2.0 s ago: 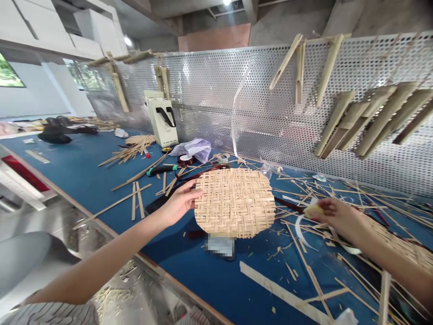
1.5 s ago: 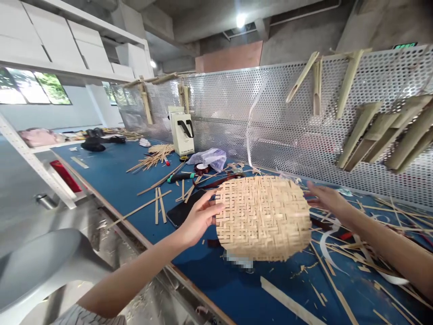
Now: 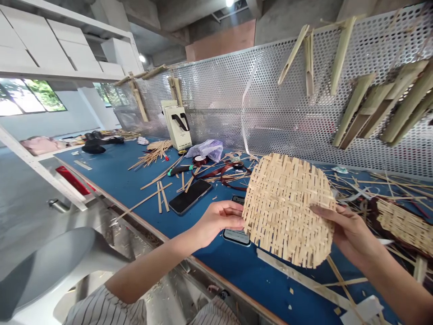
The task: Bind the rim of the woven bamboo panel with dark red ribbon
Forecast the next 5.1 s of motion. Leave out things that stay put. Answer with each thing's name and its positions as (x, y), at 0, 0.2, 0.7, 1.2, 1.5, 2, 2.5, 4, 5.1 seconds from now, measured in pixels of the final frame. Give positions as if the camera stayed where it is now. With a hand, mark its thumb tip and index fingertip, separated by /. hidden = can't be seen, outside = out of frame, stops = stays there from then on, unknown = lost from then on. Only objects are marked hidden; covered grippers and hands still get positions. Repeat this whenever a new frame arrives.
oval woven bamboo panel: (289, 209) (292, 210) (291, 210) (272, 220) (262, 204) (282, 186) (277, 181) (278, 182) (270, 174)
left hand: (246, 224)/(245, 213) (247, 224)/(246, 213) (256, 225)/(258, 218) (248, 220)/(249, 211) (241, 206)/(244, 198) (252, 213)/(253, 202) (253, 208)/(255, 196) (250, 206)/(253, 201) (250, 193)/(253, 187)
right hand: (312, 210)/(312, 203) (315, 210)/(316, 205) (313, 212)/(314, 208) (302, 217)/(293, 211) (288, 231)/(285, 228) (301, 218)/(297, 213) (322, 201)/(302, 203) (308, 216)/(301, 208) (311, 206)/(299, 199)

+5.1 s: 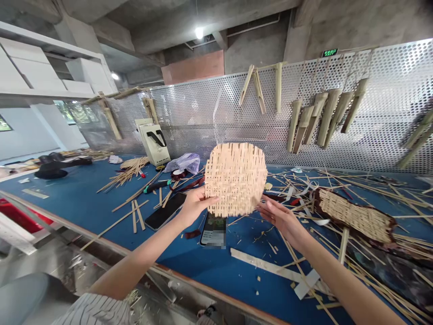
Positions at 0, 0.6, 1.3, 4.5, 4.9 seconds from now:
oval woven bamboo panel: (235, 180) (240, 215) (242, 198) stops
left hand: (219, 198)/(222, 192) (210, 220)/(225, 216) (209, 196)/(219, 194) (210, 186)/(218, 183) (213, 187)/(217, 186)
right hand: (268, 202)/(261, 198) (273, 204)/(266, 210) (259, 212)/(259, 208) unknown

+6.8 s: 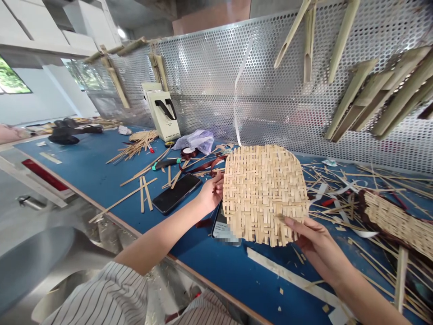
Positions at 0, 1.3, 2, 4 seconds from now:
oval woven bamboo panel: (265, 195) (272, 209) (273, 211) (288, 227)
left hand: (221, 172)/(219, 179) (247, 191)/(252, 191) (251, 200)/(252, 193) (228, 170)/(228, 161)
right hand: (287, 218)/(286, 218) (296, 210)/(294, 206) (305, 206)/(302, 205) unknown

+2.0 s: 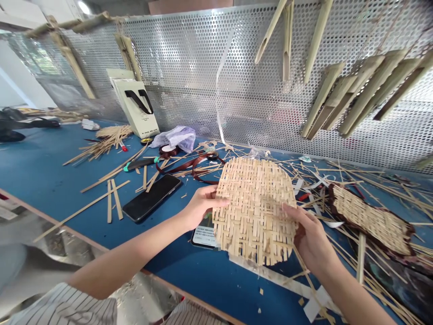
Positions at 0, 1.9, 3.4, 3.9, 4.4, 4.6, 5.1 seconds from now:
oval woven bamboo panel: (254, 210) (268, 226) stops
dark red ribbon: (198, 166) hidden (259, 163) (265, 170) (258, 183) (262, 182) (264, 181)
left hand: (232, 203)/(232, 194) (208, 171)/(208, 162) (251, 176)/(252, 177) (224, 160)/(232, 160) (231, 181)/(236, 175) (245, 178)/(250, 180) (253, 180)/(261, 178)

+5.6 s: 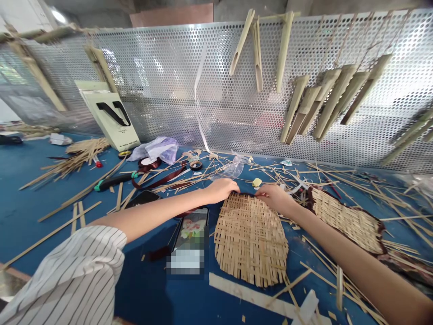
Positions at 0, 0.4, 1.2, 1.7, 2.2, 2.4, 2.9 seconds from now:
oval woven bamboo panel: (250, 239) (250, 239) (250, 239) (249, 234) (252, 222) (254, 223) (258, 230)
dark red ribbon: (246, 194) (243, 195) (244, 193) (242, 185) (226, 185) stops
white tape roll: hidden hidden hidden (177, 238) (177, 238) (177, 238) (175, 219)
left hand: (230, 189)/(241, 195) (239, 207)/(242, 199) (236, 199)/(238, 197) (234, 191)/(240, 189) (233, 179)/(237, 175) (214, 205)/(217, 197) (185, 202)/(189, 208)
right hand: (257, 196)/(256, 197) (246, 190)/(256, 197) (263, 187)/(268, 182) (269, 211)/(274, 212) (270, 219)/(269, 216) (271, 220)/(270, 216) (276, 224)/(274, 218)

